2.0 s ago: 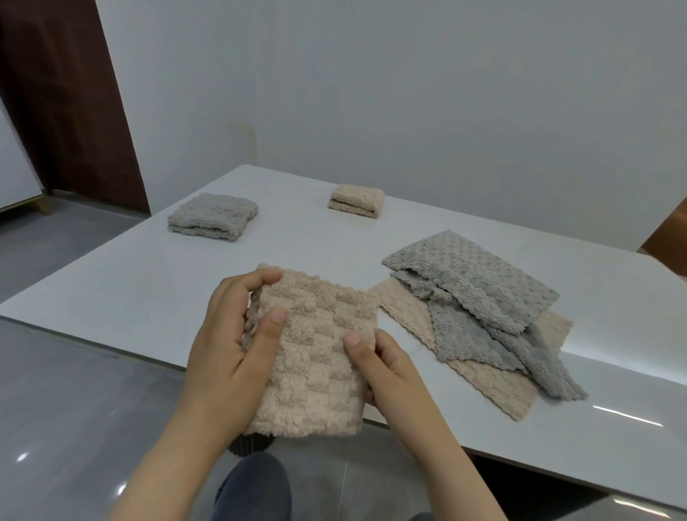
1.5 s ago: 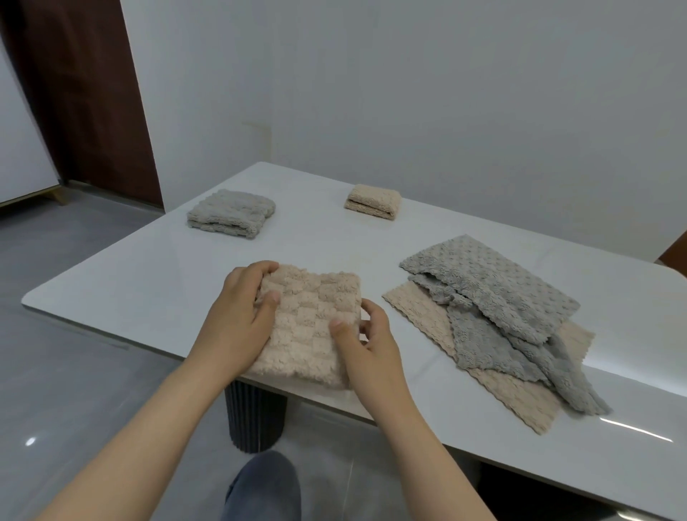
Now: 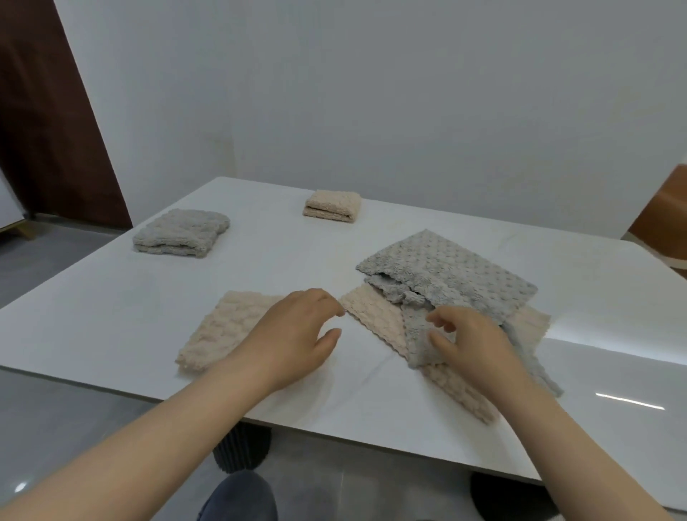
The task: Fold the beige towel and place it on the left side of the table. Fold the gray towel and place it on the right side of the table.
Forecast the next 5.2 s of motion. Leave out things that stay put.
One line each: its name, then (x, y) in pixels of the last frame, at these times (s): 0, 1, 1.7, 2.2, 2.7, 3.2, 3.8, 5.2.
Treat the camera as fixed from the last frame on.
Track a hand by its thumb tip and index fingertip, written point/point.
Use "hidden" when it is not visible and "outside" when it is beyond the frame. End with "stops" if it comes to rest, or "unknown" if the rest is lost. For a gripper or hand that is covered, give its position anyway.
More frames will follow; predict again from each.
gray textured towel: (447, 273) (452, 262) (431, 268) (442, 292) (393, 271) (376, 284) (364, 269) (365, 309)
left hand: (340, 323)/(344, 309) (390, 316)/(393, 303) (387, 313)/(388, 277) (391, 261)/(400, 253) (337, 261)/(360, 248) (275, 205)/(267, 225) (233, 176)/(221, 197) (299, 203)/(311, 211)
right hand: (430, 329)/(425, 318) (491, 286)/(489, 293) (458, 240)/(455, 242) (419, 221)/(416, 226) (416, 173)/(409, 182) (466, 112)/(460, 119) (492, 145)/(494, 155) (433, 199)/(418, 208)

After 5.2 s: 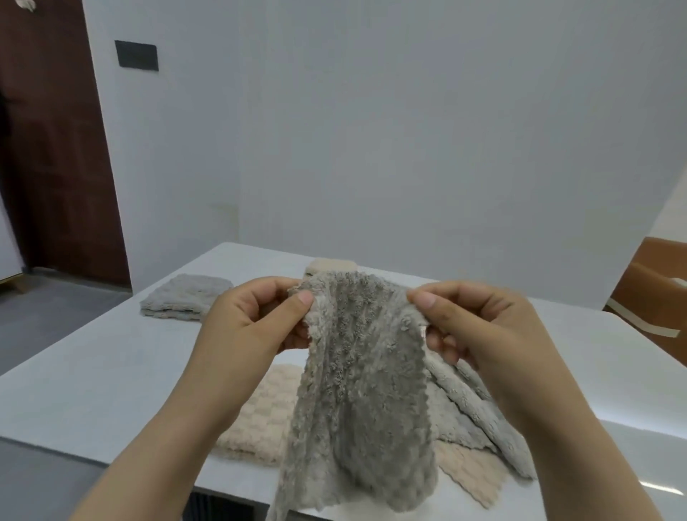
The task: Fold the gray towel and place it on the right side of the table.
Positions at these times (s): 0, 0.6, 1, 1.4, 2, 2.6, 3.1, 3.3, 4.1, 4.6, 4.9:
gray textured towel: (363, 387) (331, 418) (319, 433) (313, 440) (313, 446) (306, 448) (305, 416) (295, 417) (317, 428) (310, 435) (316, 455)
left hand: (309, 294)/(318, 299) (311, 332)/(317, 326) (323, 343)/(331, 335) (330, 350)/(334, 347) (335, 362)/(344, 351) (324, 353)/(334, 363) (280, 323)/(288, 330) (265, 315)/(273, 321) (261, 305)/(273, 316) (286, 320)/(293, 336) (322, 345)/(328, 357)
right hand: (418, 300)/(406, 304) (382, 352)/(370, 339) (350, 358)/(352, 360) (342, 362)/(343, 356) (340, 357)/(340, 355) (330, 362)/(331, 364) (370, 369)/(371, 373) (376, 364)/(374, 369) (380, 354)/(414, 285) (365, 380)/(380, 367) (338, 375)/(336, 340)

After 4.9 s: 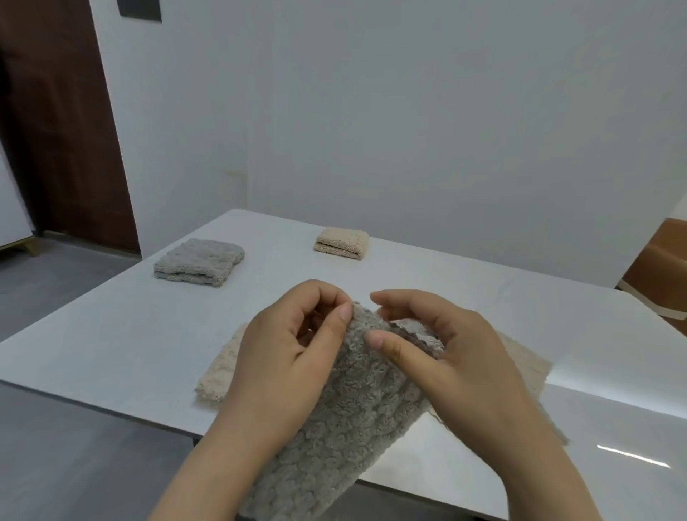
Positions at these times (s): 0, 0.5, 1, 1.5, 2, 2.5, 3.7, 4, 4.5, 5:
gray textured towel: (346, 414) (358, 425) (363, 434) (376, 435) (385, 433) (387, 432) (380, 428) (374, 439) (375, 416) (366, 435)
left hand: (351, 305)/(357, 318) (367, 346)/(353, 337) (370, 376)/(356, 370) (351, 420)/(340, 429) (330, 445)/(317, 460) (302, 442)/(289, 457) (270, 395)/(263, 409) (277, 384)/(271, 399) (313, 373)/(312, 381) (352, 380)/(353, 374)
right hand: (368, 336)/(364, 301) (364, 329)/(365, 332) (388, 319)/(387, 329) (413, 321)/(413, 334) (441, 315)/(439, 322) (483, 326)/(479, 327) (484, 353)/(478, 360) (483, 353)/(481, 363) (443, 355)/(446, 362) (378, 376)/(380, 374)

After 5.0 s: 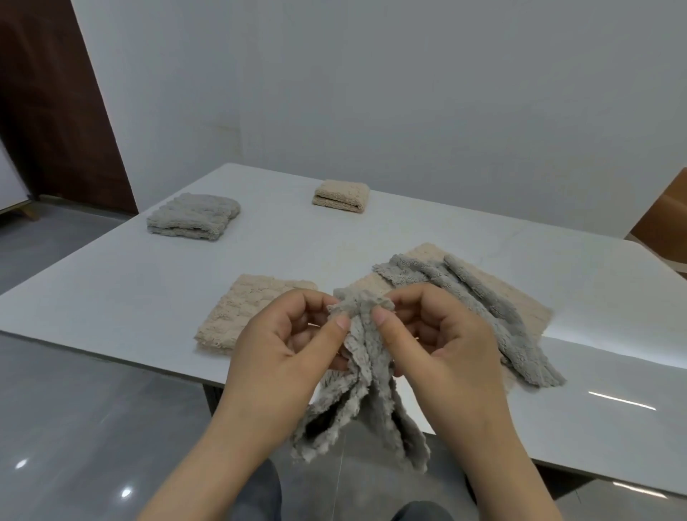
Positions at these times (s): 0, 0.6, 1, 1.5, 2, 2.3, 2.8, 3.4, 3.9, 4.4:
gray textured towel: (362, 371) (353, 379) (342, 387) (351, 397) (348, 399) (352, 400) (317, 374) (328, 378) (347, 369) (384, 408)
left hand: (347, 319)/(348, 313) (348, 321)/(354, 307) (340, 316)/(341, 312) (344, 319)/(348, 316) (345, 320)/(348, 309) (363, 331)/(346, 316) (300, 307)/(305, 310) (289, 293)/(293, 303) (301, 295)/(292, 276) (366, 396)/(357, 323)
right hand: (373, 312)/(376, 311) (364, 317)/(352, 294) (359, 319)/(368, 323) (360, 314)/(374, 321) (359, 313)/(371, 322) (358, 313)/(371, 322) (377, 328)/(387, 339) (362, 337)/(385, 293) (384, 343)/(383, 335) (420, 368)/(430, 340)

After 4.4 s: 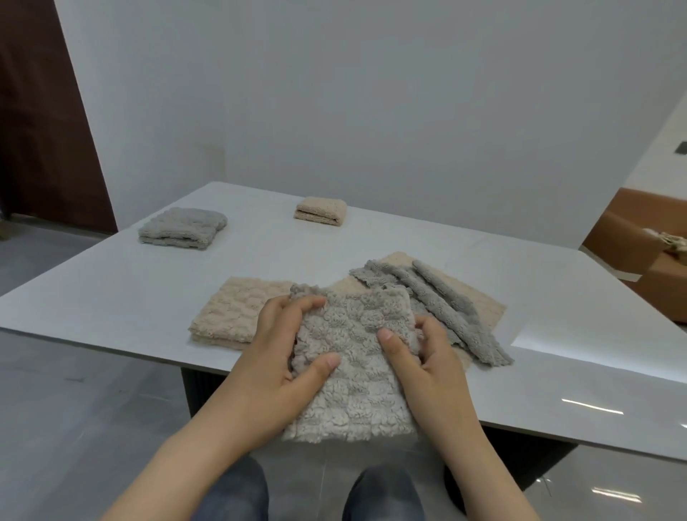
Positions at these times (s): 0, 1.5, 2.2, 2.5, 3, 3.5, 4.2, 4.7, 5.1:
gray textured towel: (354, 363) (503, 253) (500, 244) stops
gray textured towel: (438, 303) (438, 303) (438, 303) (438, 303) (438, 303) (438, 303) (438, 303) (408, 295) (405, 291)
left hand: (340, 351)/(332, 295) (505, 255)/(491, 237) (486, 240)/(483, 229) (475, 236)/(474, 225) (440, 259)/(442, 246) (409, 301)/(414, 283) (387, 343)/(391, 321) (387, 328)/(392, 306) (409, 314)/(403, 285)
right hand: (381, 328)/(391, 312) (515, 253)/(514, 244) (513, 243)/(516, 234) (512, 239)/(510, 230) (488, 258)/(480, 245) (446, 299)/(433, 283) (425, 332)/(422, 325) (430, 310)/(432, 320) (432, 303)/(440, 312)

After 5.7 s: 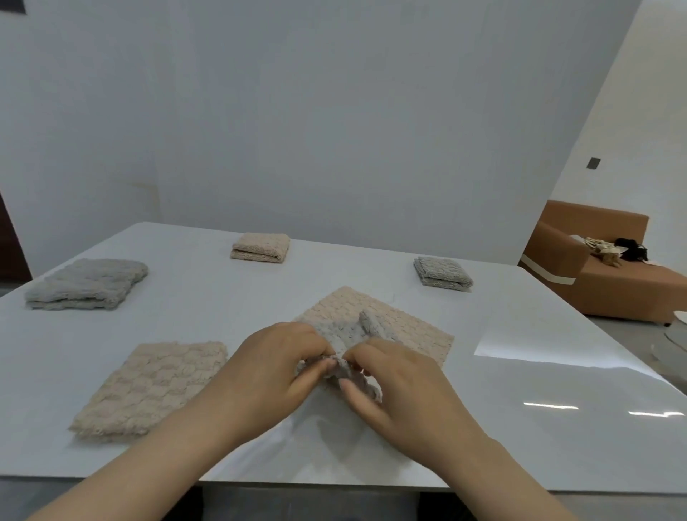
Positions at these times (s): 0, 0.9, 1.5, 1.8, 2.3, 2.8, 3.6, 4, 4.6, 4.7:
gray textured towel: (349, 339) (359, 349) (355, 327) (345, 322) (332, 368) (302, 418) (302, 441) stops
left hand: (333, 358)/(335, 371) (300, 334)/(296, 354) (262, 290)/(265, 308) (228, 234)/(230, 255) (212, 218)/(217, 243) (211, 302)/(216, 320) (248, 330)/(246, 327) (264, 330)/(271, 327) (274, 329)/(282, 319) (274, 332)/(281, 322)
right hand: (342, 382)/(347, 378) (423, 380)/(424, 389) (456, 313)/(455, 328) (461, 271)/(460, 288) (445, 254)/(439, 256) (394, 319)/(389, 320) (319, 337)/(316, 336) (283, 339)/(292, 339) stops

